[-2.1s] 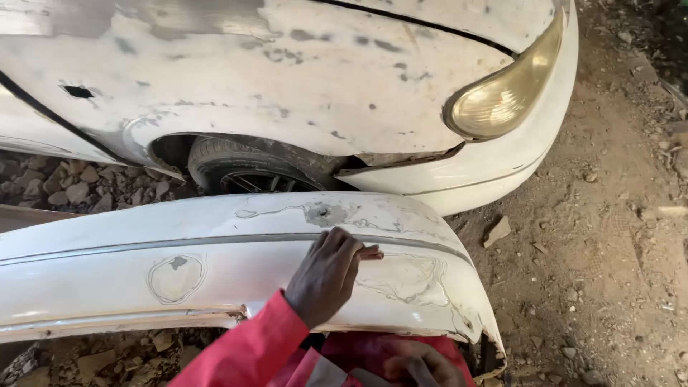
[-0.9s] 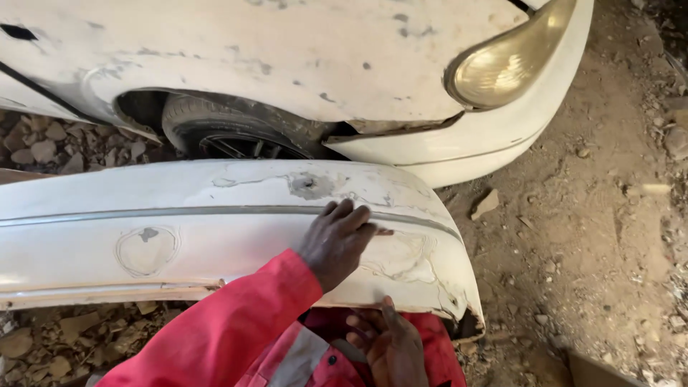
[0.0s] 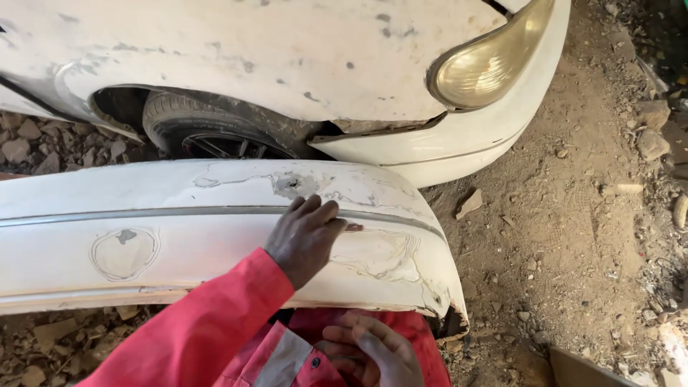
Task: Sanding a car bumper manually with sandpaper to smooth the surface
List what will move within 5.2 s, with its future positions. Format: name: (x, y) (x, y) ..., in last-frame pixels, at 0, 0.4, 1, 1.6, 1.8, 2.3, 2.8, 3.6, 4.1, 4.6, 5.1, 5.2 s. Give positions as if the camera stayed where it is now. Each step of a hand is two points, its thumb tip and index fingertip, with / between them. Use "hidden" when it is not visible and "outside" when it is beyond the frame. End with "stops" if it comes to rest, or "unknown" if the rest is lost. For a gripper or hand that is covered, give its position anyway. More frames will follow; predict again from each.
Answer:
folded reddish-brown sandpaper: (351, 227) (374, 234) (374, 235) (383, 238) (411, 236) (411, 235) (407, 235) (417, 239) (429, 243) (434, 247) (436, 246) (423, 257)
left hand: (337, 224)/(341, 228) (359, 232)/(377, 232) (355, 230)/(369, 233) (365, 232)/(372, 238) (403, 237)/(395, 238) (391, 233)/(398, 233) (382, 231)/(394, 233) (397, 238)/(404, 239) (412, 244)/(418, 242) (422, 246)/(422, 244) (426, 244)/(421, 249) (415, 254)/(419, 253)

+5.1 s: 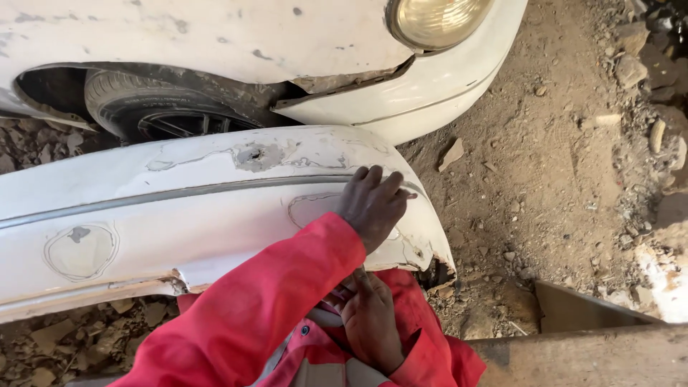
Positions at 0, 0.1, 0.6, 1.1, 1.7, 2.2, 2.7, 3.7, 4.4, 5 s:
folded reddish-brown sandpaper: (410, 196) (397, 209) (390, 224) (379, 230) (401, 224) (396, 236) (396, 239) (398, 240) (393, 241) (388, 243)
left hand: (399, 195)/(394, 201) (389, 206)/(393, 206) (382, 220)/(384, 217) (375, 247)/(372, 229) (392, 234)/(388, 231) (390, 247)/(382, 245) (396, 247)/(384, 245) (394, 243)/(391, 245) (380, 247)/(382, 245) (375, 245)/(379, 245)
right hand: (356, 267)/(352, 287) (355, 267)/(353, 288) (349, 282)/(349, 284) (388, 263)/(355, 270) (387, 260)/(351, 246) (388, 258)/(366, 247) (391, 263)/(359, 255) (392, 265)/(361, 271) (384, 276)/(361, 256) (383, 275)/(358, 258)

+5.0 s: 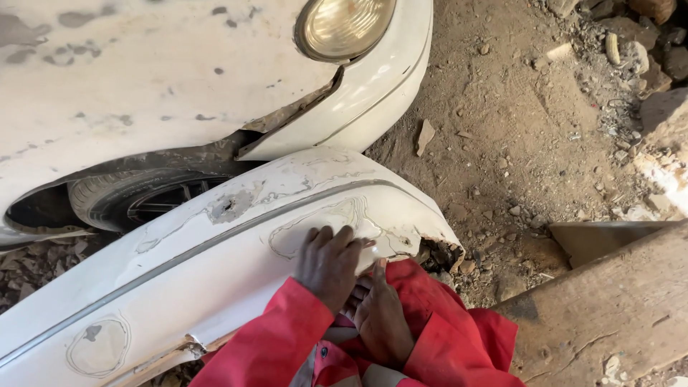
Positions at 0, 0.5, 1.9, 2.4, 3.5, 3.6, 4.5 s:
folded reddish-brown sandpaper: (368, 243) (365, 244) (411, 246) (330, 240) (336, 256) (361, 236) (364, 233)
left hand: (356, 249)/(359, 247) (356, 249)/(362, 245) (373, 289)/(383, 294) (319, 300)/(330, 298) (316, 279)/(305, 276) (314, 278)/(305, 277) (327, 275)/(311, 279)
right hand: (376, 274)/(350, 265) (384, 260)/(341, 272) (425, 237)/(411, 242) (338, 238)/(334, 231) (343, 251)/(339, 245) (362, 240)/(357, 237) (361, 235)/(359, 231)

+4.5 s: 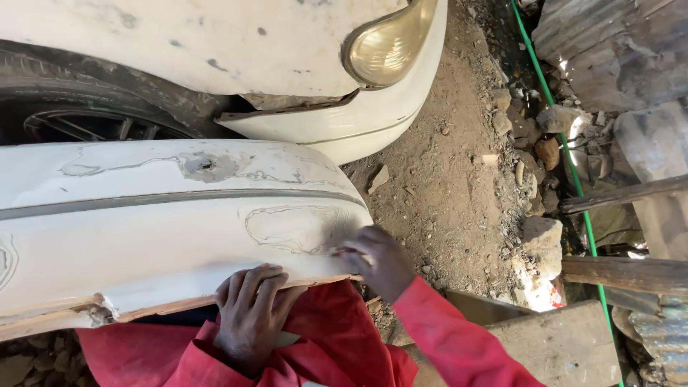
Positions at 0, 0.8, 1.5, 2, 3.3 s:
folded reddish-brown sandpaper: (344, 252) (305, 261) (343, 249) (285, 264) (320, 333)
detached white car bumper: (107, 226) (110, 226) (91, 232) (97, 230) (93, 236)
left hand: (302, 280)/(285, 280) (304, 289)/(285, 282) (302, 282)/(286, 283) (303, 281)/(287, 285) (295, 271)/(286, 264)
right hand: (341, 252)/(339, 248) (310, 258)/(304, 252) (346, 253)/(344, 247) (297, 261)/(287, 255) (320, 330)/(340, 335)

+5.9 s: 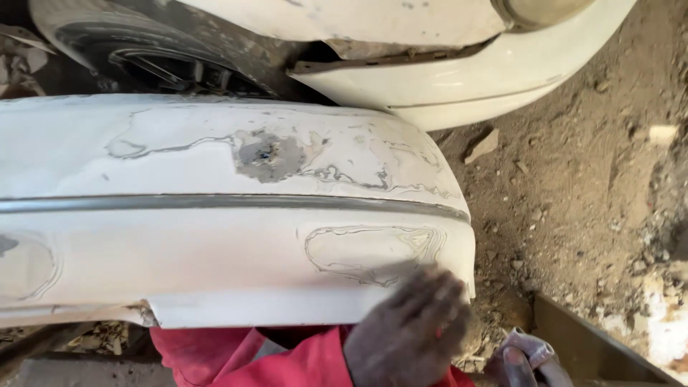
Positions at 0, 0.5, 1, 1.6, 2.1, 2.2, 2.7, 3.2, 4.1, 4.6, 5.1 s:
folded reddish-brown sandpaper: hidden outside (433, 262) (448, 254) (429, 275) (450, 250) (428, 261) (443, 258) (364, 248) (339, 247) (298, 246)
detached white car bumper: (145, 224) (145, 224) (144, 218) (133, 222) (134, 226) (131, 222) (127, 229) (120, 229) (125, 234) (119, 234) (98, 247)
left hand: (463, 330)/(467, 310) (419, 313)/(408, 272) (301, 326)/(320, 276) (289, 343)/(315, 289) (290, 339)/(312, 287) (289, 332)/(314, 283) (289, 335)/(311, 285) (287, 337)/(313, 287) (278, 335)/(267, 284) (267, 327)/(262, 285) (257, 336)/(263, 285)

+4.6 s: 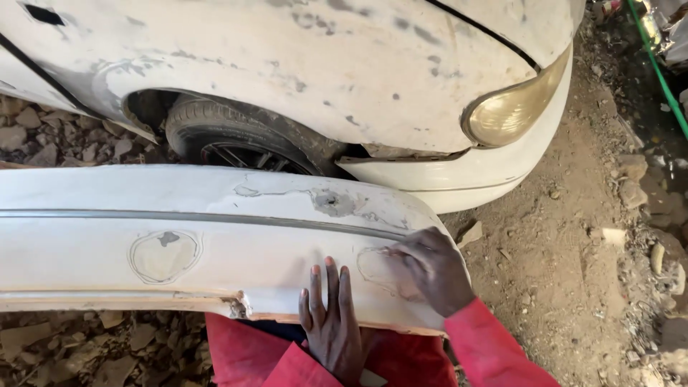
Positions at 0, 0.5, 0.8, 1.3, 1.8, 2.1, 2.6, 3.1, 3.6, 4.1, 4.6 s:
folded reddish-brown sandpaper: (391, 252) (368, 246) (367, 250) (364, 272) (371, 293) (365, 283) (367, 285) (370, 287) (368, 281) (353, 264) (369, 274)
left hand: (342, 305)/(344, 271) (343, 301)/(347, 268) (344, 297)/(348, 269) (347, 295)/(346, 268) (367, 307)/(354, 287) (359, 283)/(368, 271) (364, 280)/(372, 276) (358, 279)/(368, 267) (372, 289)/(376, 275) (345, 270)/(350, 258) (362, 263)/(357, 268)
right hand: (398, 254)/(392, 248) (377, 247)/(367, 243) (363, 248)/(366, 251) (365, 274)/(364, 272) (366, 288)/(368, 289) (358, 305)/(375, 275) (382, 295)/(389, 279) (397, 293)/(388, 279) (375, 299)/(383, 290) (386, 301)/(391, 290) (402, 331)/(398, 334)

